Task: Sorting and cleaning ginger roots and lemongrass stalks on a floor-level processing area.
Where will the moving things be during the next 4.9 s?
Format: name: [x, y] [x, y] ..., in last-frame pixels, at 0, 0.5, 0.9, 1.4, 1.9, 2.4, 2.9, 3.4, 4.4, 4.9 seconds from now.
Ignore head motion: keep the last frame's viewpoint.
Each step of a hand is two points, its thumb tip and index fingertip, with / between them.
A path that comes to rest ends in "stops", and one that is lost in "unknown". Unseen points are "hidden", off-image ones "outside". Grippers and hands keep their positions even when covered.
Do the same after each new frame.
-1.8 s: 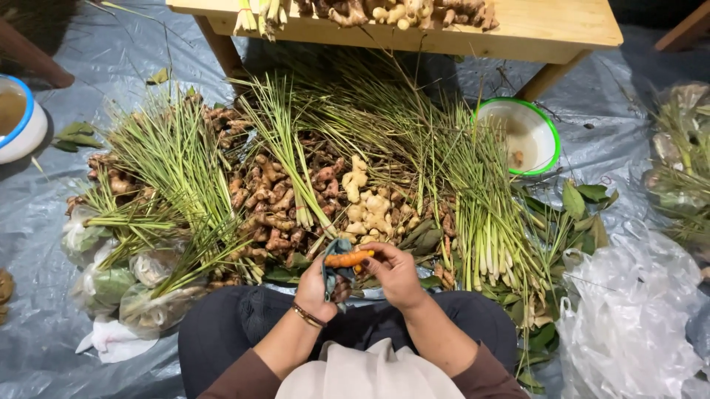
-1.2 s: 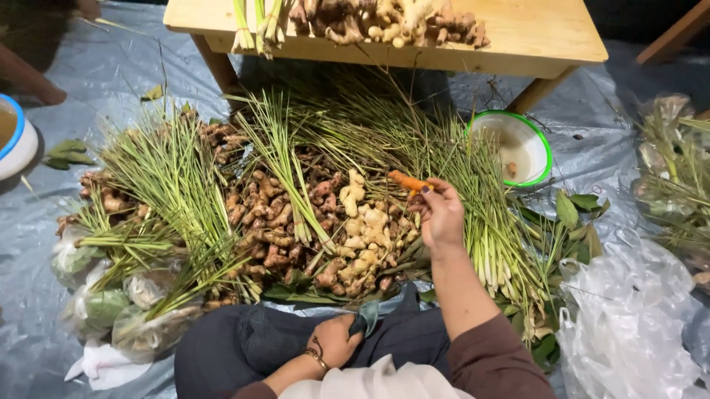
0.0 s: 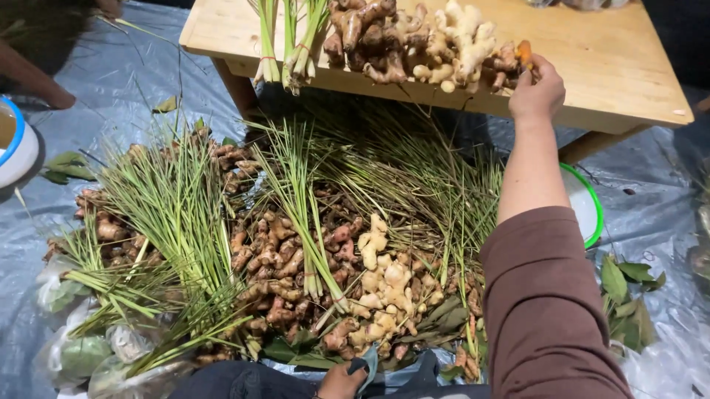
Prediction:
blue-grey wiping cloth: [365, 364] [365, 364] [365, 355] [364, 348] [407, 358] [394, 365] [394, 367] [417, 356] [408, 356] outside
knobby branched ginger root: hidden hidden hidden hidden hidden hidden [248, 316] [337, 347] [370, 354] [337, 325]
left hand: [363, 373]/[364, 372] [364, 371]/[363, 371] [364, 364]/[365, 362] [359, 370]/[370, 364] [285, 282]/[275, 266] [276, 291]/[266, 285] [261, 308]/[244, 290] [303, 316]/[301, 328] outside/[383, 347] [357, 362]/[353, 348]
right hand: [527, 75]/[533, 57] [530, 83]/[535, 64] [482, 203]/[473, 195] outside/[353, 363] [407, 364]/[401, 336] [395, 366]/[389, 340] [396, 367]/[388, 341] [421, 369]/[419, 342] [411, 329]/[399, 327] [379, 396]/[373, 386]

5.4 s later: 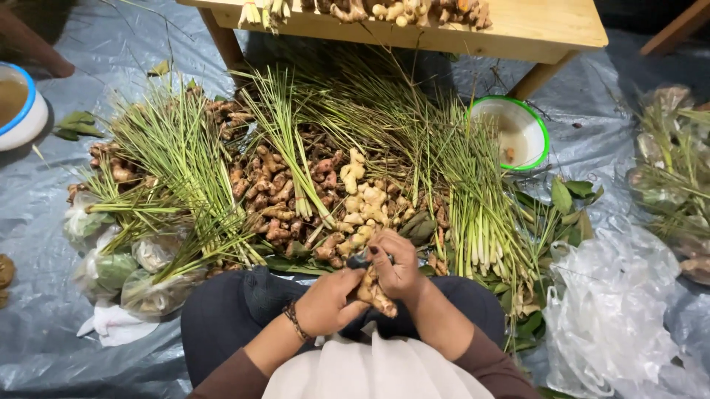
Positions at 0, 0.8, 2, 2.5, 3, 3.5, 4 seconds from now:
blue-grey wiping cloth: [359, 260] hidden [403, 222] [367, 244] [351, 239] [376, 241] [385, 243]
knobby branched ginger root: [374, 290] [351, 252] [343, 240] [334, 233] [339, 227] [337, 250] [353, 276]
left hand: [365, 304]/[367, 276] [349, 279]/[354, 248] [341, 257]/[344, 237] [330, 243]/[341, 231] [340, 251]/[354, 225] [331, 247]/[347, 240] [362, 271]/[356, 240]
right hand: [372, 249]/[369, 260] [375, 251]/[374, 252] [378, 247]/[400, 207] [334, 293]/[328, 276] [332, 286]/[334, 264] [387, 257]/[377, 243] [396, 221]/[386, 232]

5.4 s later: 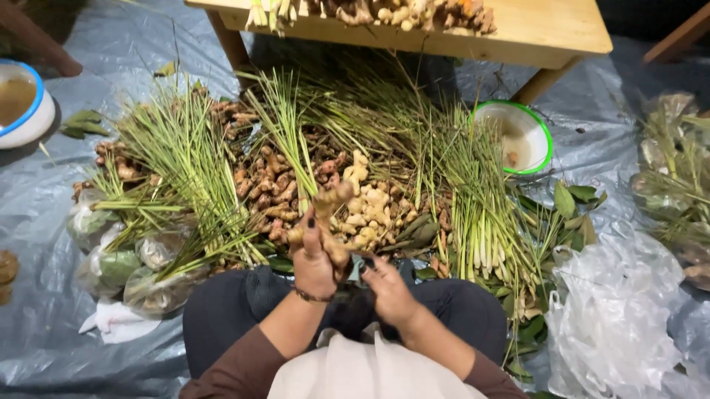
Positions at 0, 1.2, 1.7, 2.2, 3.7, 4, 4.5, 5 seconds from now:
blue-grey wiping cloth: [364, 277] [410, 228] [375, 241] [369, 240] [373, 242] [353, 264] [385, 241] [347, 247]
knobby branched ginger root: [325, 223] [332, 261] [348, 271] [355, 271] [324, 247] [333, 243] [324, 242] [343, 268]
left hand: [309, 221]/[309, 198] [334, 260]/[348, 248] [350, 279]/[359, 261] [357, 274]/[353, 254] [326, 246]/[334, 238] [336, 253]/[342, 241] [341, 259]/[336, 252] [362, 279]/[351, 286]
right hand: [360, 272]/[352, 270] [413, 240]/[402, 235] [382, 244]/[376, 239] [385, 245]/[373, 252] [377, 264]/[361, 246] [337, 291]/[342, 285] [385, 256]/[379, 255] [352, 264]/[355, 256]

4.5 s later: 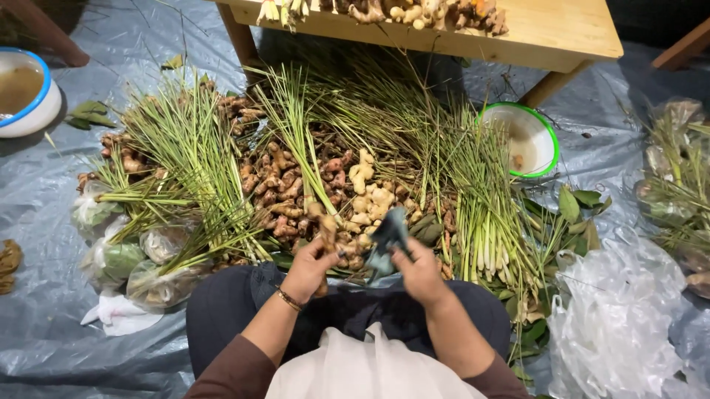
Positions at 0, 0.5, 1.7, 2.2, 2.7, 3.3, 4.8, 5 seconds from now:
blue-grey wiping cloth: [387, 239] [349, 245] [360, 177] [328, 176] [360, 189] [340, 185] [320, 199] [317, 203]
knobby branched ginger root: [326, 239] [345, 265] [348, 181] [320, 158] [324, 151] stops
left hand: [343, 256]/[339, 249] [364, 277]/[353, 284] [262, 246]/[266, 246] [268, 250]/[272, 249] [267, 252]/[272, 251] [268, 253]/[273, 251] [273, 248]/[278, 250] [274, 248]/[279, 250]
right hand: [387, 254]/[382, 253] [354, 262]/[357, 253] [358, 180]/[360, 172] [334, 189]/[331, 160] [366, 201]/[371, 190] [331, 195]/[345, 182] [317, 202]/[325, 184] [318, 210]/[322, 194]

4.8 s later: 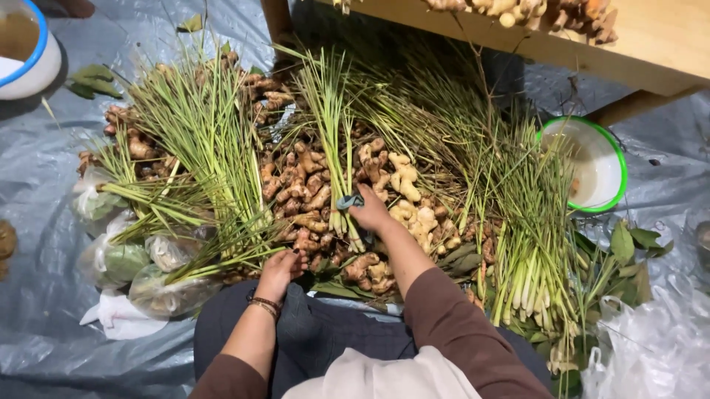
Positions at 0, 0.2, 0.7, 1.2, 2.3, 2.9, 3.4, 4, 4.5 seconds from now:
blue-grey wiping cloth: [351, 202] [348, 207] [351, 197] [348, 207] [349, 198] [363, 241] [379, 312] [374, 293] [368, 292]
small bunch of lemongrass stalks: [335, 144] [333, 140] [339, 130] [338, 143] [320, 136] [321, 139] [321, 139] [300, 177] [319, 168]
long brown ginger root: hidden hidden hidden hidden hidden hidden [300, 153] [284, 192] [281, 131]
left hand: [295, 251]/[300, 251] [296, 251]/[301, 251] [297, 251]/[302, 251] [297, 251]/[302, 252] [298, 251]/[304, 251] [311, 217]/[312, 214] [303, 153]/[305, 141] [265, 172]/[263, 160] [271, 114]/[268, 110]
right hand: [349, 206]/[358, 184] [349, 216]/[354, 196] [346, 212]/[355, 197] [336, 226]/[353, 212] [342, 205]/[357, 193] [359, 260]/[359, 244] [377, 321]/[371, 310] [380, 308]/[378, 291] [375, 309]/[374, 291]

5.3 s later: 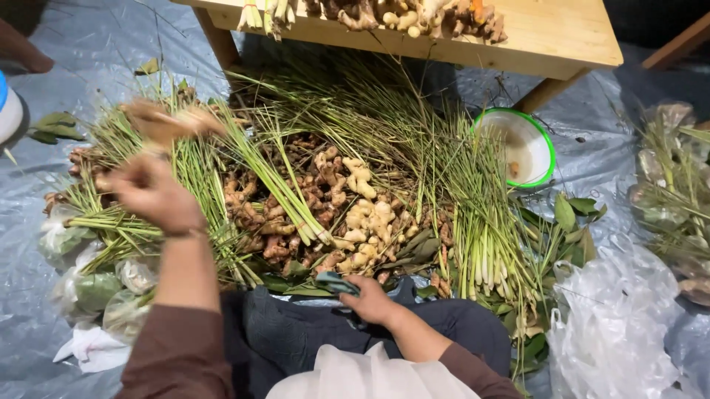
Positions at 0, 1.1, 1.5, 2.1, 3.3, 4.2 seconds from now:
blue-grey wiping cloth: [337, 285] [398, 255] [350, 269] [367, 257] [436, 235] [385, 323]
long brown ginger root: [172, 123] [345, 278] [340, 281] [355, 298] [351, 269] [353, 278]
left hand: [150, 149]/[149, 158] [330, 272]/[336, 266] [352, 277]/[350, 286] [367, 305]/[358, 299] [336, 275]/[345, 274] [356, 267]/[355, 260]
right hand: [342, 298]/[340, 282] [387, 263]/[390, 254] [357, 289]/[355, 265] [379, 270]/[369, 256] [442, 236]/[426, 223] [393, 310]/[378, 312]

